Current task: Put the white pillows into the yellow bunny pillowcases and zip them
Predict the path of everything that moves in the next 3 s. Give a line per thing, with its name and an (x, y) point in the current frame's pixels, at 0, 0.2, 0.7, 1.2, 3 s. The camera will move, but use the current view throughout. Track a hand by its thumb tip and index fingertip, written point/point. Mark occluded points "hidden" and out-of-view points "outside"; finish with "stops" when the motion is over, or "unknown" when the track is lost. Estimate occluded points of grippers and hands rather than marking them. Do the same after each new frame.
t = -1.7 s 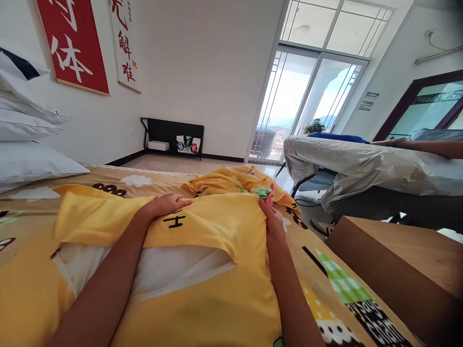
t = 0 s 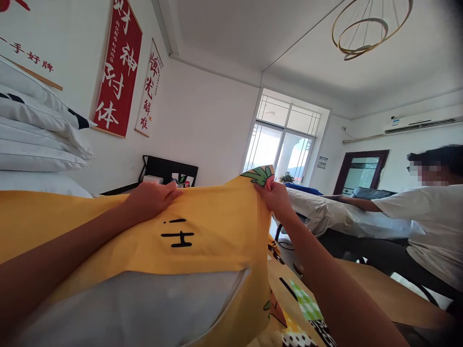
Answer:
yellow bunny pillowcase: (159, 260) (163, 248) (161, 284) (158, 288) (160, 257)
white pillow: (145, 308) (148, 293) (179, 243) (173, 239) (177, 299)
left hand: (181, 190)/(169, 198) (175, 204)/(162, 213) (167, 250)/(170, 239) (143, 242)/(127, 255) outside
right hand: (253, 184)/(259, 191) (260, 182)/(264, 193) (227, 299)/(223, 283) (259, 291)/(259, 299) outside

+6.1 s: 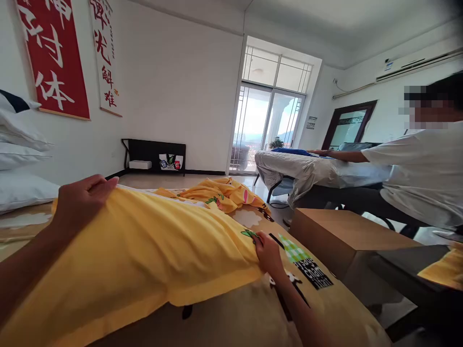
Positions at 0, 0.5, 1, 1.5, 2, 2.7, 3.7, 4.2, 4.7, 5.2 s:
yellow bunny pillowcase: (148, 260) (181, 278) (172, 282) (169, 287) (169, 286) (172, 297) (163, 289) (166, 290) (166, 294) (148, 296)
white pillow: hidden (181, 226) (180, 225) (178, 233) (174, 229) (175, 235) (172, 235) (174, 237) (218, 238) (165, 240)
left hand: (119, 188)/(111, 202) (137, 233)/(133, 230) (116, 210)/(110, 211) (117, 244)/(122, 242) (108, 233)/(120, 225) (175, 246)/(171, 257) unknown
right hand: (254, 240)/(251, 245) (233, 225)/(238, 218) (244, 214)/(243, 209) (236, 242)/(233, 236) (243, 229)/(240, 220) (202, 240)/(201, 250) (184, 220)/(186, 214) (193, 221)/(189, 218) (190, 250)/(190, 254) (199, 239)/(194, 239)

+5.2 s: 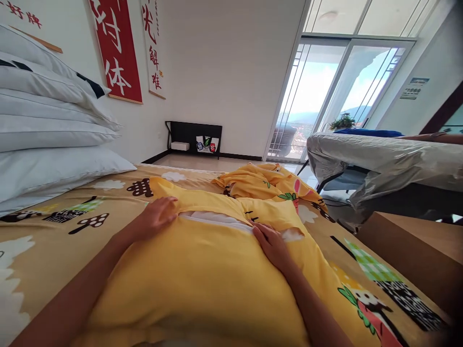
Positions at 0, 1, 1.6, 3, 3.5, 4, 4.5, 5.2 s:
yellow bunny pillowcase: (206, 270) (213, 263) (207, 259) (211, 261) (200, 255) (216, 268) (212, 272) (209, 276)
white pillow: (217, 221) (246, 220) (239, 220) (233, 215) (254, 219) (291, 225) (296, 230) (284, 228)
left hand: (176, 216)/(177, 205) (169, 228)/(171, 226) (162, 227)/(163, 226) (162, 214)/(164, 215) (169, 170)/(172, 181) (195, 188)/(195, 197) (202, 184)/(195, 199) (193, 189)/(189, 202)
right hand: (253, 227)/(245, 225) (181, 221)/(184, 229) (170, 224)/(172, 224) (157, 213)/(158, 212) (181, 175)/(181, 176) (212, 195)/(212, 200) (209, 191)/(207, 198) (199, 203)/(198, 206)

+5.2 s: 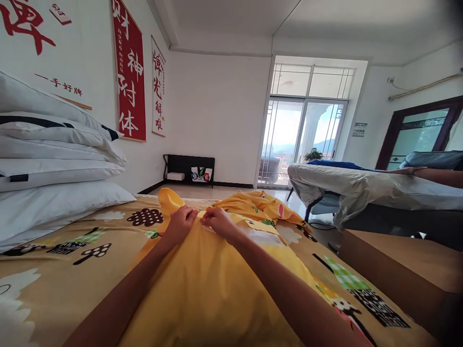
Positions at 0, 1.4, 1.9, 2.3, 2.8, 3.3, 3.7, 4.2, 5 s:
yellow bunny pillowcase: (210, 280) (207, 289) (207, 283) (216, 278) (226, 273) (226, 270) (233, 276) (232, 271) (236, 268)
white pillow: (260, 238) (240, 237) (248, 238) (265, 236) hidden hidden hidden (265, 243) hidden
left hand: (198, 212)/(194, 222) (183, 222)/(178, 232) (186, 217)/(179, 228) (178, 217)/(170, 228) (170, 222)/(165, 228) unknown
right hand: (201, 223)/(200, 226) (182, 231)/(181, 235) (192, 230)/(194, 237) (226, 235)/(232, 235) (268, 238)/(272, 243) (253, 234)/(261, 234) (264, 238)/(272, 242) (265, 260)/(256, 252) (250, 236)/(250, 241)

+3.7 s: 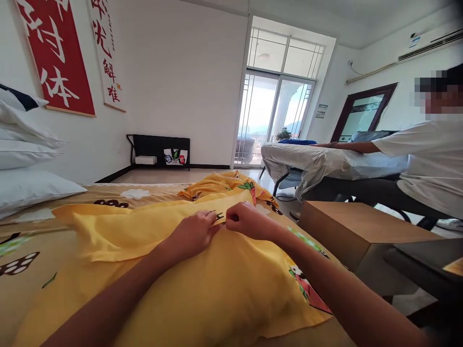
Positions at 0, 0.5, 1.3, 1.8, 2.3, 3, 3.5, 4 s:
yellow bunny pillowcase: (192, 275) (192, 267) (198, 262) (198, 261) (196, 270) (206, 269) (201, 273) (187, 278)
left hand: (219, 227)/(215, 231) (222, 219)/(210, 229) (219, 215)/(210, 226) (223, 219)/(214, 232) (217, 220)/(210, 232) (223, 224)/(213, 238) (225, 228)/(216, 242) (218, 236)/(214, 244)
right hand: (230, 224)/(238, 228) (231, 247)/(223, 238) (216, 221)/(217, 227) (223, 224)/(225, 231) (230, 229)/(231, 236) (270, 230)/(269, 235) (265, 227)/(265, 229) (257, 226)/(253, 225)

